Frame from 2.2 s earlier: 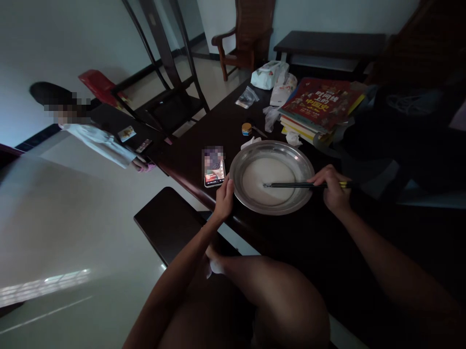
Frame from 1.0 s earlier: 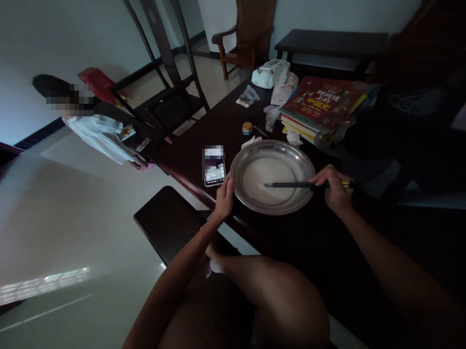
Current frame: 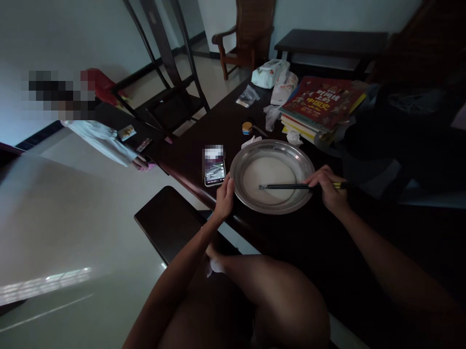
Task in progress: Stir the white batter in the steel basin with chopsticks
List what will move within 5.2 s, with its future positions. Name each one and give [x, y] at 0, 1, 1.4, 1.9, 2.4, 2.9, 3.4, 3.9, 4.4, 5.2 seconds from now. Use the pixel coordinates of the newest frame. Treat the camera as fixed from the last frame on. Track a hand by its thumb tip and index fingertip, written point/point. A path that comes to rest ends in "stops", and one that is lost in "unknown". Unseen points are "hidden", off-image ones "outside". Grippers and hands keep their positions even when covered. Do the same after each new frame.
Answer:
black chopsticks with gold ends: [303, 186] [305, 181] [310, 183] [304, 181] [306, 184] [311, 181] [308, 183] [313, 180] [308, 184] [306, 181]
left hand: [232, 178]/[237, 170] [233, 178]/[238, 170] [232, 178]/[238, 170] [232, 178]/[238, 170] [232, 178]/[237, 170] [224, 182]/[225, 166] [220, 236]/[216, 230] [218, 240]/[214, 237] [214, 225]/[221, 212] [235, 181]/[242, 173]

